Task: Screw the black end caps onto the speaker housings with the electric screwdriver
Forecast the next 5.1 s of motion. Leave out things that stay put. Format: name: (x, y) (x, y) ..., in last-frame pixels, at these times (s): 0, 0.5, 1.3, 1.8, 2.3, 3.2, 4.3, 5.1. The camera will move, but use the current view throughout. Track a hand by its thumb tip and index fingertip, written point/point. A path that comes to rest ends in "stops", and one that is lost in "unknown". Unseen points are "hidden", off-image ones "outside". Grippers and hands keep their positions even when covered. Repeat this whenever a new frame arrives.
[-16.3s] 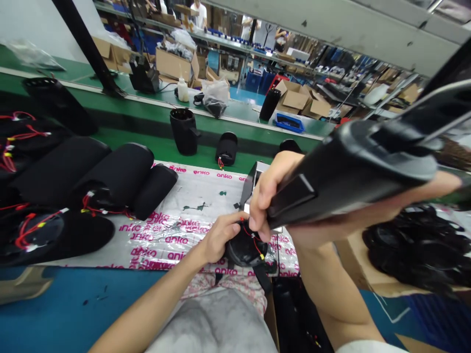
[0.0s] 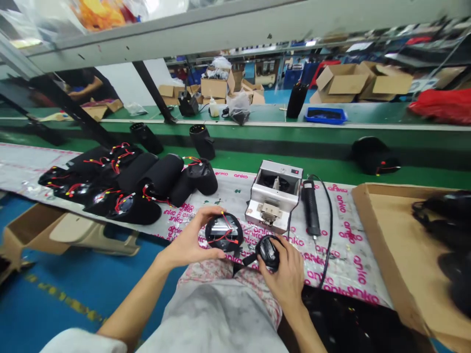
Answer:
black end cap with strap: (268, 253) (266, 256) (269, 251) (272, 230) (253, 219) (246, 222) (237, 230) (229, 226)
left hand: (228, 252)/(222, 216) (230, 246)/(228, 213) (234, 230)/(224, 232) (237, 230)/(233, 230) (236, 225)/(234, 226) (220, 231)/(214, 233) (230, 227)/(227, 232) (217, 219)/(235, 209)
right hand: (264, 253)/(270, 238) (263, 256)/(268, 242) (260, 249)/(273, 235) (287, 227)/(274, 208) (256, 234)/(260, 200) (246, 238)/(250, 204) (237, 248)/(244, 208) (238, 236)/(244, 208)

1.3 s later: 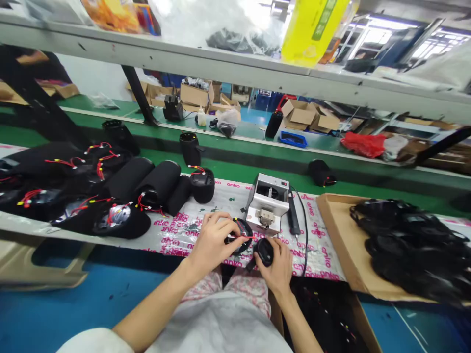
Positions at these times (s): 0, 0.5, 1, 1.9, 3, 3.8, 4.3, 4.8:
black end cap with strap: (263, 252) (271, 232) (265, 223) (259, 225) (255, 232) (241, 231) (238, 234) (238, 236)
left hand: (244, 234)/(237, 236) (249, 234)/(247, 234) (248, 230)/(248, 230) (237, 236)/(232, 237) (243, 231)/(243, 236) (229, 225)/(242, 216) (225, 224)/(239, 217) (223, 227)/(237, 219)
right hand: (256, 251)/(266, 238) (284, 229)/(270, 213) (270, 234)/(267, 207) (263, 238)/(260, 210) (255, 248)/(260, 214) (250, 238)/(254, 214) (249, 238)/(249, 224) (248, 240)/(248, 229)

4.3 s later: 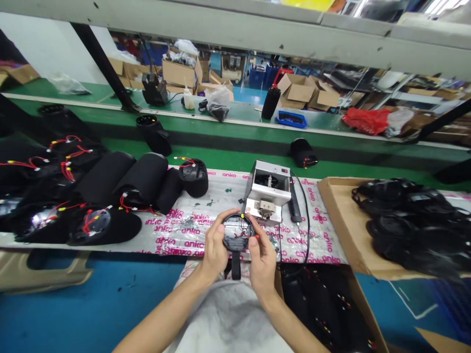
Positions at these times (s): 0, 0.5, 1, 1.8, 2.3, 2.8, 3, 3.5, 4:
black electric screwdriver: (294, 202) (294, 202) (294, 202) (294, 202) (294, 202) (351, 200) (322, 217) (293, 196) (306, 204)
left hand: (221, 222)/(237, 212) (219, 226)/(235, 215) (230, 213)/(245, 214) (240, 213)/(246, 223) (239, 213)/(252, 231) (237, 215)/(249, 229) stops
right hand: (250, 235)/(249, 219) (248, 238)/(248, 224) (250, 235)/(248, 223) (240, 238)/(243, 229) (300, 187)/(299, 189) (342, 190)/(325, 187) (368, 213)/(309, 220) (332, 196)/(272, 194) (358, 194)/(298, 208)

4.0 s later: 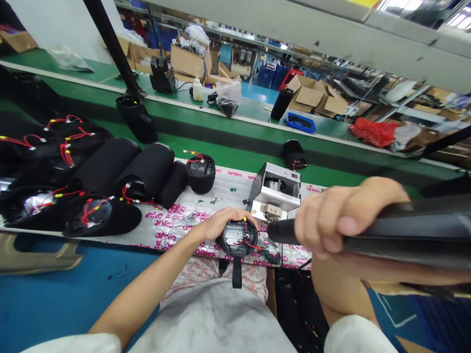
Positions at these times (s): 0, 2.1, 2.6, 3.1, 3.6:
black electric screwdriver: (375, 231) hidden (349, 218) (324, 206) (304, 222)
left hand: (245, 215)/(257, 230) (244, 216)/(245, 229) (232, 242)/(231, 215) (234, 236)/(241, 216) (234, 236)/(243, 217)

